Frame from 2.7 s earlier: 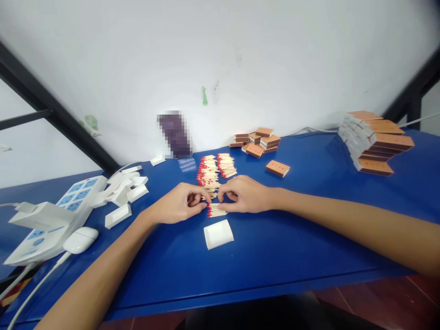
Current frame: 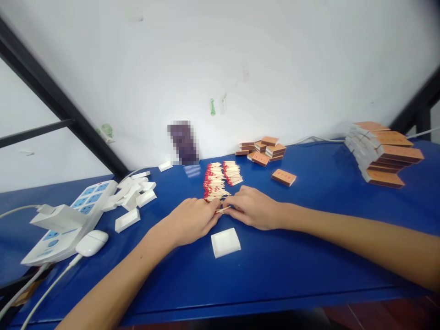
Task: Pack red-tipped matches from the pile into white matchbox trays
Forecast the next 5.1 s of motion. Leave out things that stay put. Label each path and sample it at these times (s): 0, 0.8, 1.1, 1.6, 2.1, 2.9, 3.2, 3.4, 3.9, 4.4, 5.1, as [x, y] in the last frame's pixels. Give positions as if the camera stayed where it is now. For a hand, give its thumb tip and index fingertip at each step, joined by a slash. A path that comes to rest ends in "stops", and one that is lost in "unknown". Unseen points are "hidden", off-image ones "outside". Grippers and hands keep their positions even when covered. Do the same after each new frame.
white matchbox tray: [225, 243] [225, 243] [225, 243] [225, 243] [226, 233] [228, 232] [228, 231] [227, 231] [229, 228] [228, 227] [226, 232]
small bunch of red-tipped matches: [221, 210] [221, 209] [220, 210] [224, 239] [226, 235] [225, 235] [226, 236] [226, 236] [227, 232] [228, 231] [226, 234]
left hand: [220, 214]/[213, 213] [219, 214]/[212, 214] [217, 216]/[212, 216] [220, 248]/[205, 246] [221, 248]/[216, 240] [227, 251]/[221, 239] [227, 250]/[219, 238] [227, 247]/[221, 240] [226, 244]/[218, 236] [225, 240]/[219, 229] [205, 207]/[207, 206]
right hand: [225, 212]/[228, 213] [226, 212]/[228, 210] [225, 212]/[229, 210] [234, 242]/[238, 243] [233, 237]/[246, 239] [237, 235]/[238, 240] [236, 231]/[249, 241] [239, 233]/[240, 239] [236, 229]/[238, 235] [233, 211]/[235, 218] [232, 250]/[232, 224]

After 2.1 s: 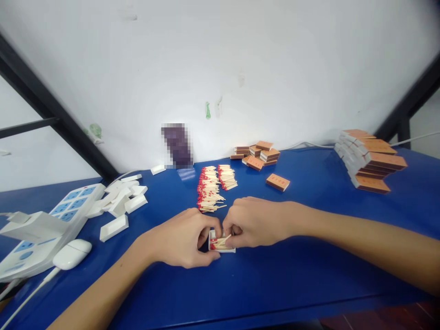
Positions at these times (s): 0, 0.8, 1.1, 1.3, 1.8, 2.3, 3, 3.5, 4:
left hand: [216, 258]/[210, 249] [222, 260]/[215, 248] [221, 259]/[214, 246] [222, 256]/[216, 248] [221, 253]/[213, 244] [220, 248]/[213, 237] [199, 213]/[202, 212] [202, 214]/[202, 216] [203, 215]/[199, 218]
right hand: [229, 246]/[241, 247] [232, 243]/[234, 248] [231, 239]/[245, 249] [234, 241]/[235, 248] [232, 237]/[234, 243] [228, 218]/[230, 225] [227, 260]/[228, 230] [230, 207]/[230, 208] [225, 199]/[225, 200]

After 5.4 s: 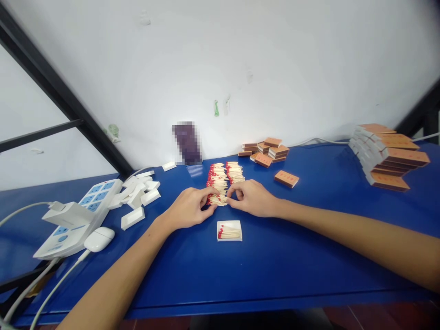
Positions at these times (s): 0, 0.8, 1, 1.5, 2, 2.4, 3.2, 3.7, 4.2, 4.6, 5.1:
small bunch of red-tipped matches: [223, 202] [233, 201] [236, 203] [222, 211] stops
left hand: [215, 206]/[219, 196] [215, 206]/[218, 197] [215, 206]/[219, 198] [213, 204]/[216, 199] [213, 205]/[211, 211] [210, 202]/[213, 199] [216, 204]/[203, 212] [212, 208]/[196, 213] stops
right hand: [229, 201]/[230, 201] [240, 205]/[241, 207] [245, 207]/[246, 207] [228, 212]/[229, 214] [233, 213]/[230, 216] [235, 215]/[233, 214] [232, 214]/[234, 217] [231, 211]/[229, 215] [231, 213]/[227, 217] stops

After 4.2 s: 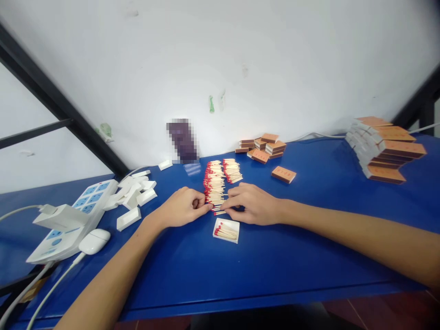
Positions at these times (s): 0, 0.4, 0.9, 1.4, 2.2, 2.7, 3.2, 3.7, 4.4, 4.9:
right hand: [229, 210]/[224, 215] [228, 211]/[224, 215] [227, 212]/[225, 216] [229, 213]/[227, 216] [227, 208]/[226, 212] [228, 208]/[227, 214] [227, 207]/[223, 210] stops

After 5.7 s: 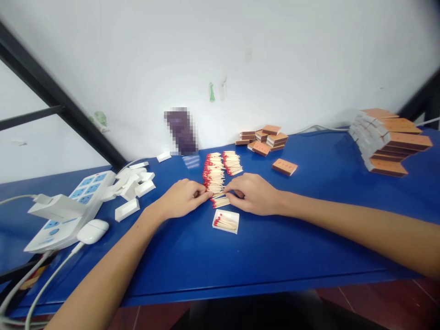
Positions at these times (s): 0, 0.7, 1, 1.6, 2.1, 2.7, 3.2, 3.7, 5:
left hand: [213, 194]/[195, 203] [212, 199]/[213, 202] [212, 200]/[213, 202] [212, 203]/[214, 203] [211, 204]/[214, 204] [218, 204]/[213, 200] [216, 203]/[212, 202] [214, 202]/[215, 201] [216, 198]/[213, 196]
right hand: [228, 196]/[226, 198] [229, 197]/[231, 203] [229, 197]/[231, 203] [230, 205]/[226, 201] [227, 204]/[226, 201] [227, 202]/[225, 198] [227, 201]/[225, 199] stops

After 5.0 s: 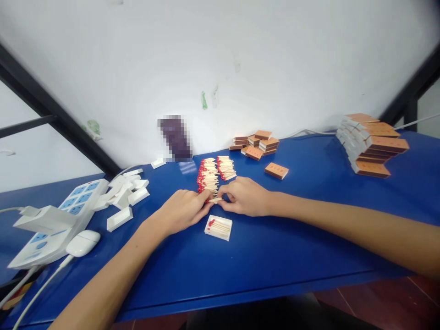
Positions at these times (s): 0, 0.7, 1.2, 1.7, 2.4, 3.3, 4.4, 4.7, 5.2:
small bunch of red-tipped matches: [215, 200] [216, 201] [216, 223] [218, 221] [216, 219] [219, 221] [221, 222] [222, 219] [218, 218]
left hand: [211, 204]/[208, 201] [211, 205]/[207, 203] [214, 228]/[209, 230] [215, 232]/[214, 217] [218, 233]/[209, 222] [208, 224]/[197, 221] [214, 226]/[198, 227] [213, 221]/[197, 223] [216, 233]/[203, 217]
right hand: [221, 204]/[224, 203] [221, 204]/[225, 204] [227, 228]/[233, 233] [226, 223]/[238, 228] [229, 221]/[241, 226] [221, 210]/[220, 214] [226, 239]/[219, 225] [218, 237]/[223, 221] [223, 217]/[222, 220]

